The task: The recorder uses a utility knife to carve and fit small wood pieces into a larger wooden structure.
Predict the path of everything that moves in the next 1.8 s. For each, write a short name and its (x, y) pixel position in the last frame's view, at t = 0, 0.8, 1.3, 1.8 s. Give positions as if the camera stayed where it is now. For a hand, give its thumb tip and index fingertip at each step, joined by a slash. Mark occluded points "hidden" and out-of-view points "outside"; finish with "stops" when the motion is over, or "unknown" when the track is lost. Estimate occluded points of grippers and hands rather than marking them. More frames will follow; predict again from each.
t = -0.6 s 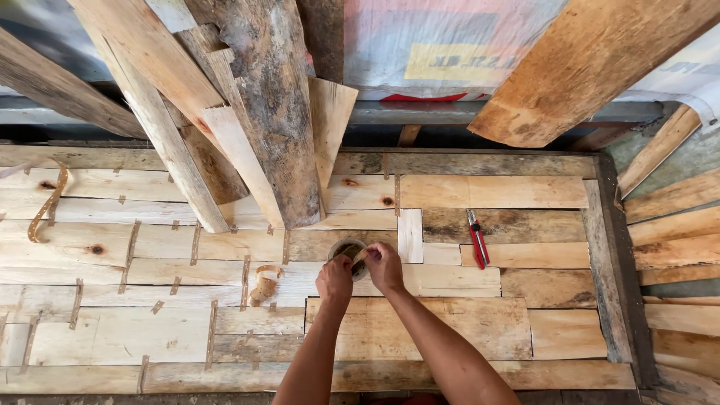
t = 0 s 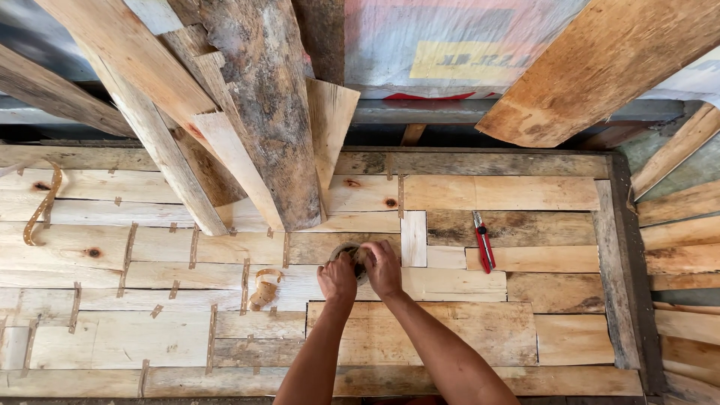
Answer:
left hand: (344, 268)/(346, 265) (356, 261)/(348, 252) stops

